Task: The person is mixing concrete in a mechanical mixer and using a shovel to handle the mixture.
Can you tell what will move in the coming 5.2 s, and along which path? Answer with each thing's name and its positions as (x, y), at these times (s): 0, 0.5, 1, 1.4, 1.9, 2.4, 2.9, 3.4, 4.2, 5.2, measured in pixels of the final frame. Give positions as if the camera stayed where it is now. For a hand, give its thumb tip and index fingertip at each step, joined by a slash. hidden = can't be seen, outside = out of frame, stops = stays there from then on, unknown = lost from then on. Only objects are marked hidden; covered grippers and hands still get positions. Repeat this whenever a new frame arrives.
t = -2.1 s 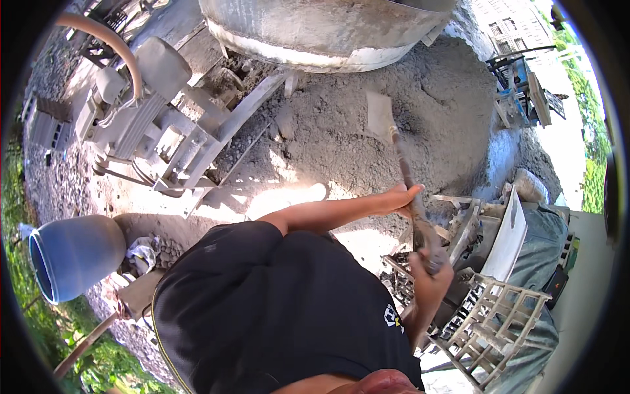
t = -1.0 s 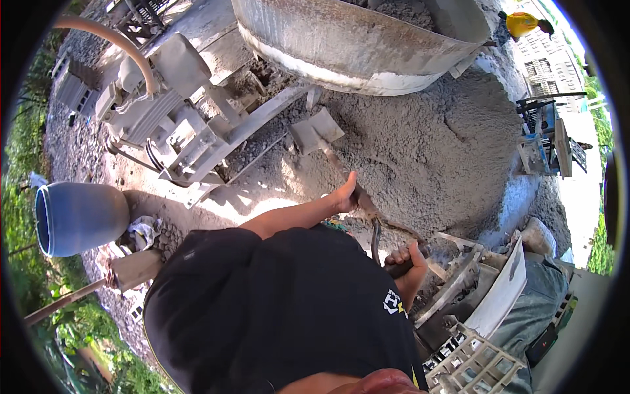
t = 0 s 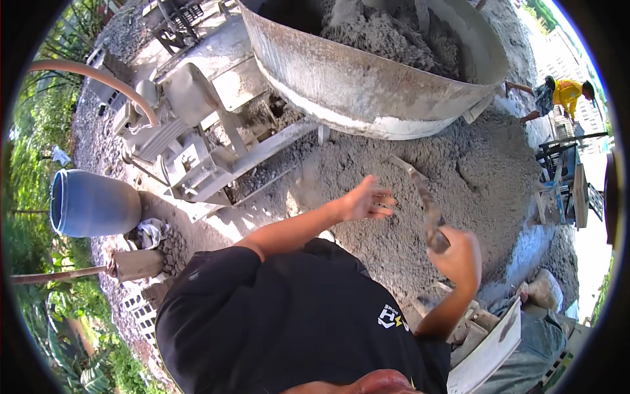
metal shovel with D-handle: (423, 195) (410, 181) (407, 121) (390, 65) (366, 58) (367, 56) (371, 58) hidden hidden (358, 68)
left hand: (377, 178)/(392, 194) (312, 156)/(333, 169) (309, 55)/(321, 63) (310, 5)/(310, 0) (304, 36)/(309, 34) (309, 49)/(318, 47) (311, 51)/(318, 50) (310, 47)/(317, 45) (312, 41)/(320, 40) (311, 37)/(320, 38)
right hand: (435, 247)/(442, 234) (406, 216)/(413, 198) (414, 171)/(418, 152) (387, 84)/(387, 75) (371, 60)/(371, 58) (366, 57)/(369, 56) (367, 58)/(369, 60) (366, 54)/(371, 61) (368, 61)/(364, 67) (353, 73)/(364, 74)

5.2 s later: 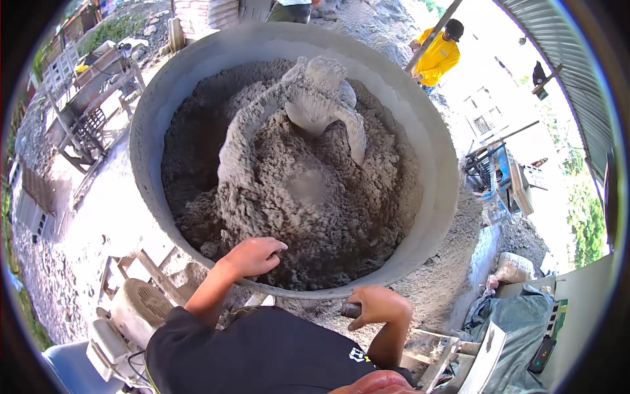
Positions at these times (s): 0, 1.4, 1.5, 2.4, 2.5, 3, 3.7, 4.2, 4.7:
metal shovel with D-handle: (351, 309) (384, 371) (386, 372) (381, 381) (381, 380) (378, 379) (380, 376) (396, 367) (413, 327)
left hand: (275, 256)/(283, 246) (276, 243)/(262, 236) (279, 239)/(264, 233) (287, 240)/(267, 234) (285, 240)/(265, 235) (281, 243)/(267, 238) (279, 237)/(270, 235) (285, 250)/(276, 250) (285, 259)/(282, 249)
right hand: (354, 328)/(358, 312) outside/(370, 393) outside outside outside outside outside (398, 383)/(402, 381) (447, 343)/(453, 339)

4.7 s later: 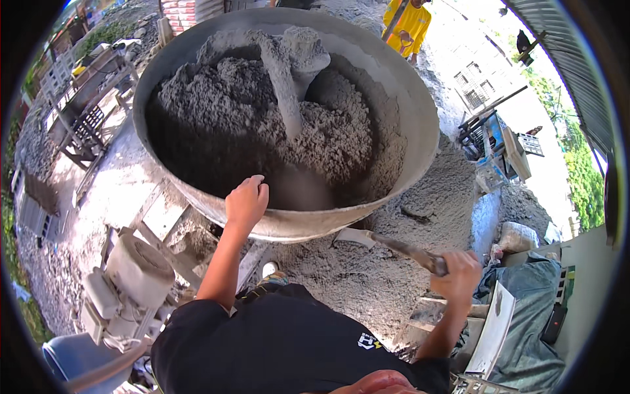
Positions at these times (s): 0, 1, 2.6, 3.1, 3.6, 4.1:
metal shovel with D-handle: (396, 247) (318, 253) hidden hidden hidden hidden
left hand: (261, 183)/(260, 178) (255, 186)/(255, 180) (223, 162)/(231, 148) (203, 126)/(206, 124) (213, 162)/(212, 163) (225, 177)/(228, 176)
right hand: (438, 266)/(444, 259) (340, 258)/(341, 256) (336, 146)/(337, 143) (323, 173)/(326, 172) stops

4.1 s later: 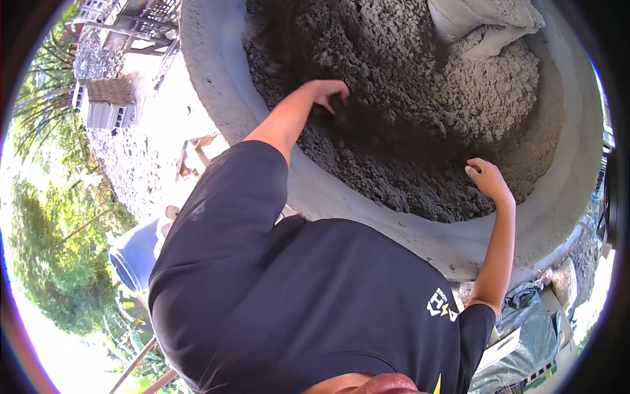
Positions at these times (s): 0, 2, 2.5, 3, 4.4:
left hand: (339, 103)/(343, 102) (430, 253)/(442, 232) (431, 176)/(445, 158) (425, 130)/(429, 102) (359, 128)/(360, 118)
right hand: (468, 168)/(471, 163) (462, 186)/(448, 170) (551, 217)/(551, 198) unknown

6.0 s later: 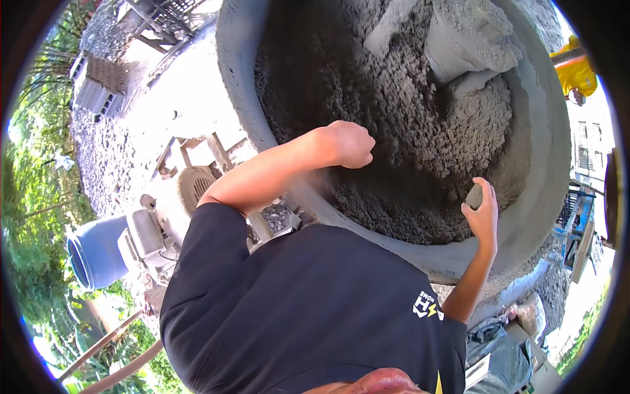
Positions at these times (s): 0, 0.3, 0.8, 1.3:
grey rounded stone: (474, 197) (478, 194) (492, 190) (498, 193)
left hand: (362, 155)/(355, 152) (361, 134)/(356, 131) (365, 129)/(364, 123) (306, 16)/(317, 2)
right hand: (469, 205)/(477, 181) (472, 202)/(481, 178) (482, 194)/(499, 172) (488, 193)/(508, 175)

